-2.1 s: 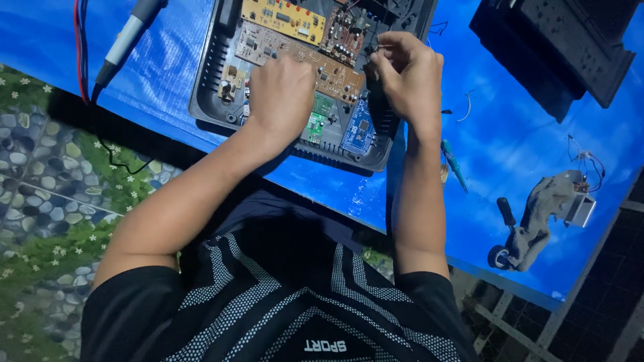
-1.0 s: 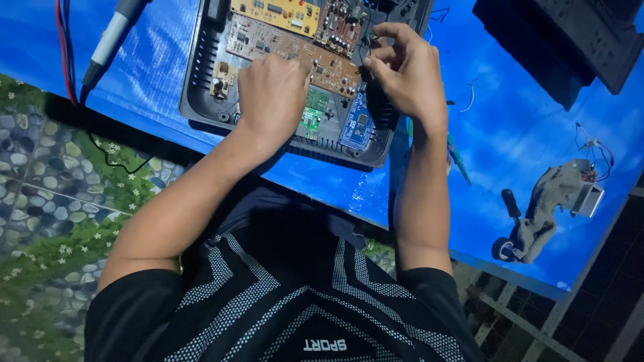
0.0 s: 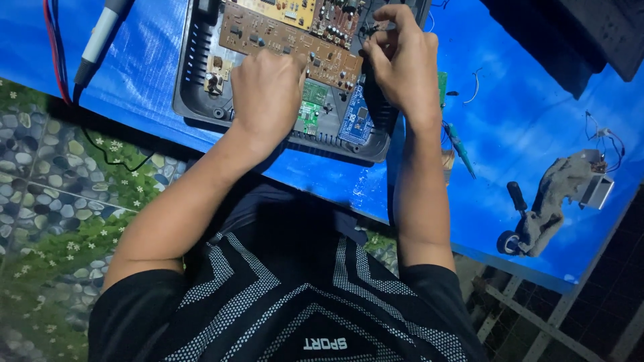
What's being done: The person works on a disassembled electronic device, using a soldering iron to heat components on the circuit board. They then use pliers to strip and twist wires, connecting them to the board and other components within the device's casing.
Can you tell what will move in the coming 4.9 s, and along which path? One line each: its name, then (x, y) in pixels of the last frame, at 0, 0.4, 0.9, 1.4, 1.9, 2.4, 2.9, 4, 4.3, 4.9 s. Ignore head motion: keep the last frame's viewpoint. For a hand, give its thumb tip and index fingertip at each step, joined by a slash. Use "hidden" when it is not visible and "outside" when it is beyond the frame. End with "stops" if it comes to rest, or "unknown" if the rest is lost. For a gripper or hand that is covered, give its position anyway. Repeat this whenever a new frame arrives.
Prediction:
left hand: (293, 70)/(294, 62) (296, 69)/(290, 69) (293, 66)/(290, 62) (292, 68)/(286, 74) (287, 71)/(285, 73) (286, 71)/(283, 78) (283, 70)/(285, 79) (283, 75)/(285, 83) (282, 74)/(286, 79) (283, 71)/(286, 75)
right hand: (370, 44)/(379, 14) (363, 50)/(365, 42) (362, 53)/(366, 47) (371, 60)/(373, 55) (369, 62)/(373, 58) (367, 60)/(373, 54) outside outside outside outside

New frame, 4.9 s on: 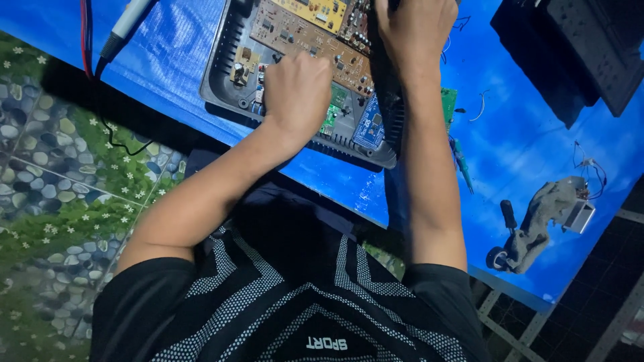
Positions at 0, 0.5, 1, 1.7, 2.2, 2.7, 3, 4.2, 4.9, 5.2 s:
left hand: (310, 76)/(312, 80) (309, 77)/(311, 83) (307, 78)/(310, 85) (249, 43)/outside (238, 44)/outside (244, 51)/(222, 12) (239, 62)/(243, 16) (216, 99)/(224, 70) (348, 189)/(372, 191) (363, 199)/(386, 200)
right hand: outside outside outside (406, 76)/(406, 68) (396, 79)/(398, 73) (394, 76)/(397, 72) (393, 75)/(395, 67) (501, 130)/(518, 116) (472, 142)/(473, 137) (472, 139)/(474, 135)

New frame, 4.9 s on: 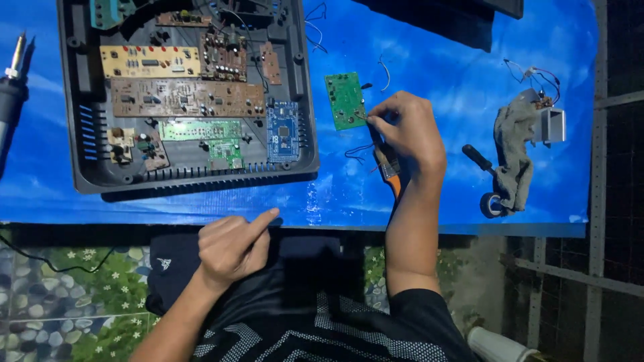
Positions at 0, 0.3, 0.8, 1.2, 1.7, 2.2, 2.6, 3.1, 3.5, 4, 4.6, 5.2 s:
thin black wire: (357, 152) (357, 152) (357, 146) (352, 151) (389, 185) (332, 191) (289, 221) (275, 221) (263, 234) (244, 242) (220, 283) (202, 252)
left hand: (256, 216)/(276, 208) (271, 219)/(289, 211) (267, 235)/(287, 225) (263, 252)/(282, 243) (284, 254)/(289, 234) (274, 254)/(286, 245) (248, 240)/(259, 262) (229, 233)/(232, 257) (224, 240)/(224, 269) (186, 244)/(196, 277) (166, 251)/(190, 275) (87, 252)/(130, 276)
right hand: (374, 119)/(371, 115) (373, 116)/(372, 113) (367, 145)/(363, 135) (362, 153)/(359, 147) (374, 199)/(376, 192) (323, 218)/(319, 205) (305, 211)/(299, 204) (293, 233)/(297, 224) (272, 229)/(265, 226) (280, 246)/(273, 243) (240, 322)/(240, 319) (242, 239)/(231, 233)

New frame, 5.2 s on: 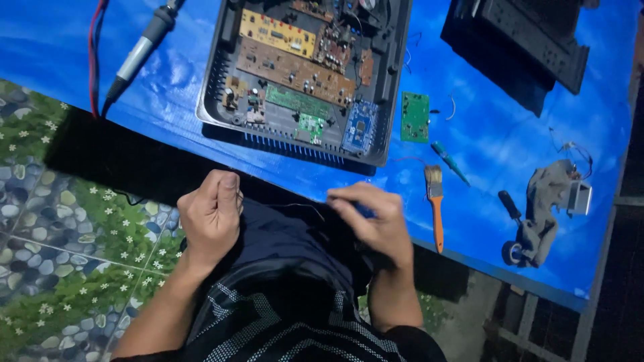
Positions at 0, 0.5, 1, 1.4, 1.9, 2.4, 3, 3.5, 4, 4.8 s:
thin black wire: (292, 205) (284, 179) (287, 170) (286, 166) stops
left hand: (228, 170)/(244, 202) (240, 152)/(248, 184) (250, 144)/(254, 176) (247, 142)/(252, 175) (250, 144)/(252, 174) (250, 142)/(253, 173) (249, 143)/(253, 174) (248, 144)/(252, 175) (246, 144)/(251, 174) (248, 152)/(251, 166)
right hand: (331, 202)/(326, 193) (277, 100)/(270, 78) (252, 112)/(252, 87) (288, 106)/(287, 94) (291, 105)/(294, 102) (261, 106)/(261, 97) (261, 113)/(260, 92) (260, 114)/(259, 89) (252, 112)/(252, 82) (236, 101)/(240, 72)

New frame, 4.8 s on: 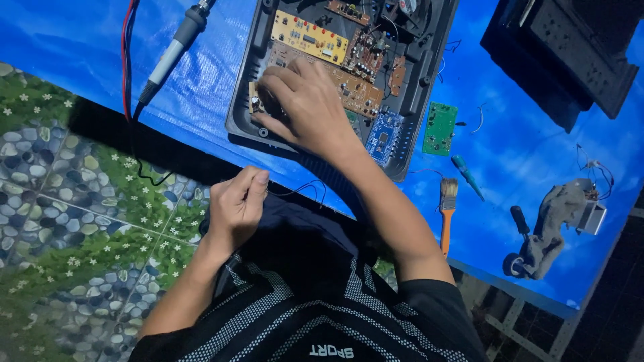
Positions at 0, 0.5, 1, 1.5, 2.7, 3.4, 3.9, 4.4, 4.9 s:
thin black wire: (300, 188) (299, 188) (302, 189) (310, 189) (316, 190) (318, 191) (306, 201) (317, 202) (325, 217)
left hand: (265, 173)/(267, 186) (265, 174)/(267, 187) (268, 175)/(270, 189) (275, 171)/(276, 201) (277, 171)/(280, 201) (281, 173)/(283, 202) (296, 175)/(296, 204) (288, 167)/(293, 200) (303, 177)/(302, 216)
right hand: (256, 113)/(263, 84) (257, 111)/(264, 86) (333, 115)/(333, 93) (343, 130)/(334, 117) (354, 130)/(339, 115) (353, 133)/(344, 120) (316, 209)/(310, 205) (334, 216)/(336, 215) (344, 239)/(340, 237)

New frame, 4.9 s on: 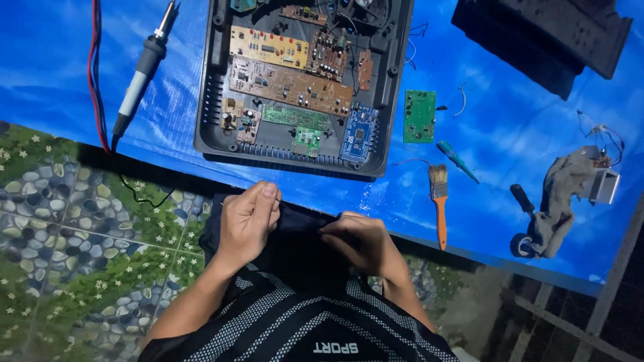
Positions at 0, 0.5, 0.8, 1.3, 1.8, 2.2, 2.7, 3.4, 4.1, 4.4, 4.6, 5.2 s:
thin black wire: (301, 217) (321, 194) (299, 209) (303, 201) (276, 195) (272, 197) (273, 195) stops
left hand: (269, 181)/(275, 219) (280, 187)/(290, 193) (279, 188)/(296, 201) (290, 205)/(295, 210) (259, 193)/(271, 209) (251, 195)/(265, 213) (251, 195)/(267, 212) (251, 194)/(262, 203) stops
right hand: (326, 237)/(322, 236) (324, 216)/(319, 213) (311, 209)/(308, 208) (296, 214)/(290, 214) (287, 104)/(275, 74) (272, 94)/(258, 71) (269, 90)/(256, 72) (276, 68)/(266, 41) (274, 46)/(281, 46) (276, 46)/(285, 48) (276, 47)/(285, 48) (290, 59)/(291, 53)

